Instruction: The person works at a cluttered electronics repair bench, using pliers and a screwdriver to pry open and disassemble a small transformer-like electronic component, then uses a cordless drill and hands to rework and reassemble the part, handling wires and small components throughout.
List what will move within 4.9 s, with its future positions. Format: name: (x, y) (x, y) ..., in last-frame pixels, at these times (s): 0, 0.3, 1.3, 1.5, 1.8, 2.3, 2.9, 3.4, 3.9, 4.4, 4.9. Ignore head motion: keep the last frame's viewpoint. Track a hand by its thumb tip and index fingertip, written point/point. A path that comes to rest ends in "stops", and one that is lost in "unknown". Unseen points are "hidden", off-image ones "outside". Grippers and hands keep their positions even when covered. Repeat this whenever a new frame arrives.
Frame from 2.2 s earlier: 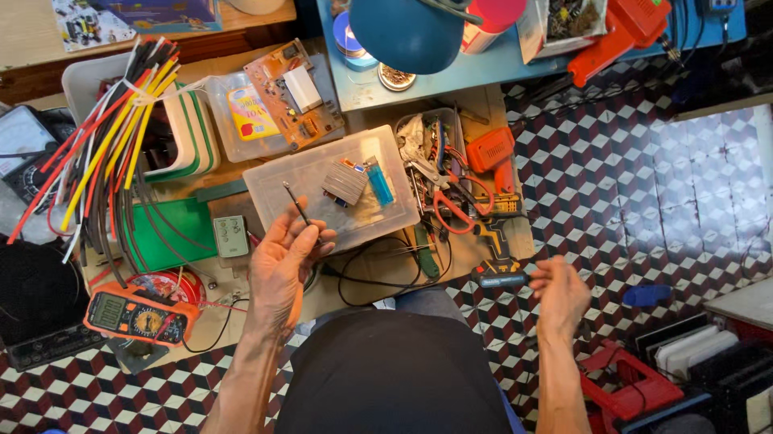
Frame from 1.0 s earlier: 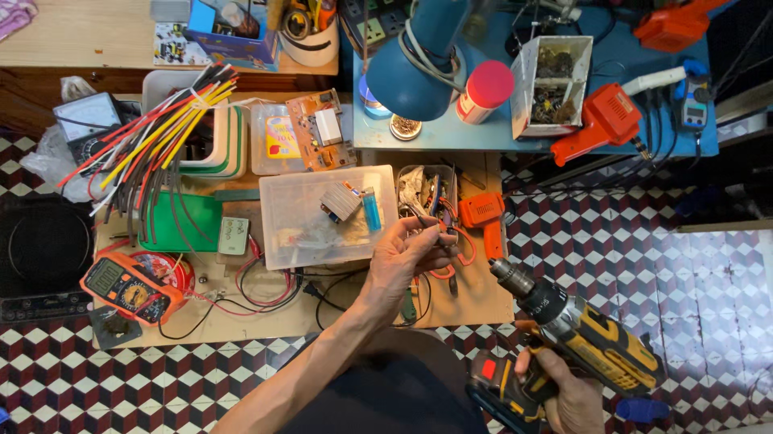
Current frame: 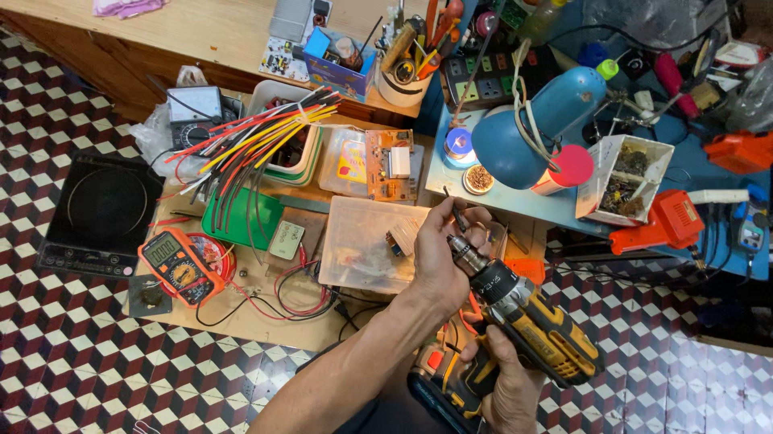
yellow and black cordless drill: (519, 332) (521, 324) (519, 330) (520, 333) (515, 332) (494, 331) (503, 387) outside outside outside (502, 370)
dark screwdriver bit: (455, 211) (448, 196) (438, 188) (441, 189) (448, 187) (434, 195) (485, 259) (502, 380) (515, 390) (506, 353) (498, 312)
left hand: (448, 200)/(461, 208) (441, 190)/(457, 197) (435, 187)/(459, 201) (441, 192)/(473, 208) (449, 197)/(479, 214) (437, 206)/(456, 222) (498, 268)/(504, 277) outside outside (407, 353)/(408, 342) (307, 318)/(304, 310)
right hand: (490, 328)/(501, 310) (487, 330)/(490, 304) (484, 329)/(487, 312) (484, 329)/(485, 313) (478, 325)/(490, 301) (479, 323)/(493, 299) (484, 367)/(497, 345) outside outside (527, 414)/(522, 409) (497, 338)/(485, 340)

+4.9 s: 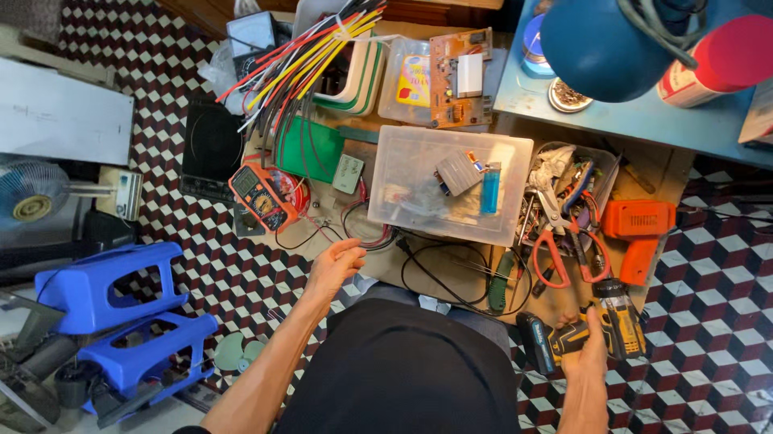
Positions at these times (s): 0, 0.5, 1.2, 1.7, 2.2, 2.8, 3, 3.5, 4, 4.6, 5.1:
small transformer with copper windings: (459, 174) (459, 174) (465, 174) (462, 178) (445, 173) (445, 182) stops
left hand: (360, 249)/(361, 240) (341, 210)/(345, 200) (450, 158)/(447, 142) (455, 181)/(455, 151) (447, 197)/(432, 140) (439, 208)/(439, 154) stops
right hand: (593, 290)/(576, 291) (558, 304)/(564, 318) (485, 192)/(483, 191) (486, 193)/(473, 188) (479, 196)/(463, 182) (485, 195)/(479, 188) (480, 192)/(476, 189) (477, 194)/(475, 193) (476, 196)/(474, 195) (484, 205)/(479, 204) (495, 211)/(488, 210)

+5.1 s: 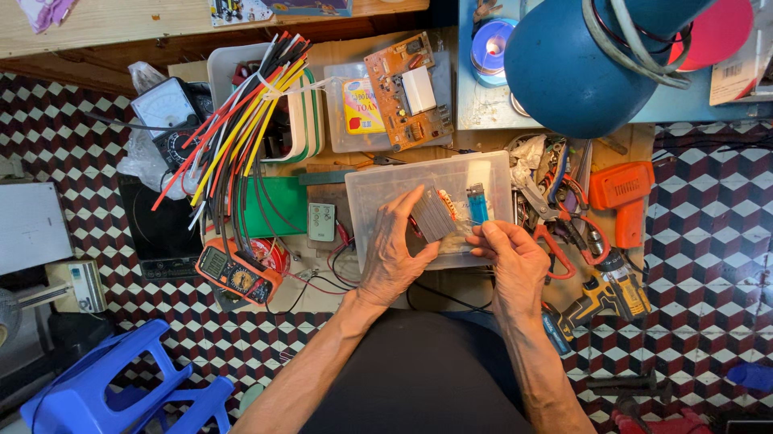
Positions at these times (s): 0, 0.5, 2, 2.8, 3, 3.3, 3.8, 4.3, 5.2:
small transformer with copper windings: (434, 215) (433, 214) (435, 209) (437, 211) (437, 212) (437, 212) (429, 206) (456, 182) (451, 188)
left hand: (436, 245)/(420, 187) (437, 243)/(418, 187) (450, 239)/(422, 181) (450, 234)/(427, 180) (451, 236)/(428, 181) (451, 237)/(425, 181) (446, 234)/(422, 184) (421, 172)/(459, 163) (424, 165)/(452, 171)
right hand: (492, 227)/(483, 225) (499, 231)/(491, 229) (465, 181)/(465, 190) (475, 182)/(472, 190) (477, 179)/(474, 187) (477, 180)/(473, 190) (529, 170)/(511, 171) (518, 182)/(507, 164) (477, 175)/(472, 170)

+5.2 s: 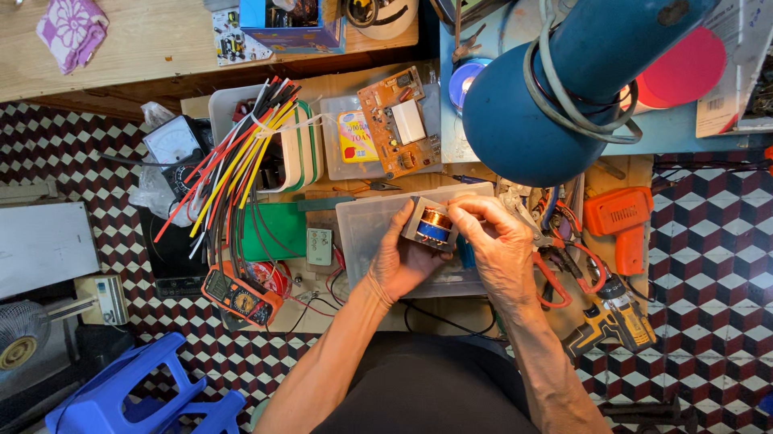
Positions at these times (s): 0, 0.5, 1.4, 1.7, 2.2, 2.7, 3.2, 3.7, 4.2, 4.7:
left hand: (406, 203)/(436, 207) (401, 204)/(435, 207) (392, 209)/(444, 207) (394, 213)/(441, 208) (397, 216)/(443, 209) (395, 214)/(445, 209) (392, 217)/(445, 209) (391, 214)/(443, 208) stops
right hand: (455, 215)/(451, 209) (458, 221)/(450, 216) (438, 244)/(436, 234) (439, 247)/(438, 238) (447, 236)/(445, 232) (450, 231)/(448, 226) (449, 240)/(448, 234) (445, 245)/(446, 241) (438, 247)/(441, 245) (447, 235)/(446, 233)

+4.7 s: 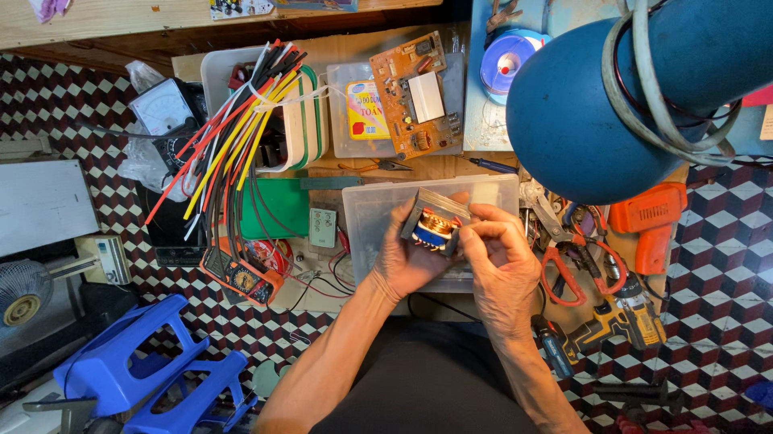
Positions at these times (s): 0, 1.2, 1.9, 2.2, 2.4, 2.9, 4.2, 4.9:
small transformer with copper windings: (436, 223) (439, 228) (440, 248) (444, 251) (440, 249) (434, 234) (443, 240) (440, 244)
left hand: (403, 199)/(460, 198) (399, 217)/(444, 213) (428, 285)/(434, 205) (435, 308)/(435, 213) (432, 301)/(431, 209) (429, 265)/(427, 197) (444, 265)/(434, 210) (444, 261)/(433, 209)
right hand: (467, 232)/(466, 229) (484, 242)/(492, 222) (431, 297)/(461, 226) (442, 293)/(471, 227) (442, 285)/(466, 222) (434, 268)/(455, 209) (477, 254)/(487, 225) (465, 257)/(467, 247)

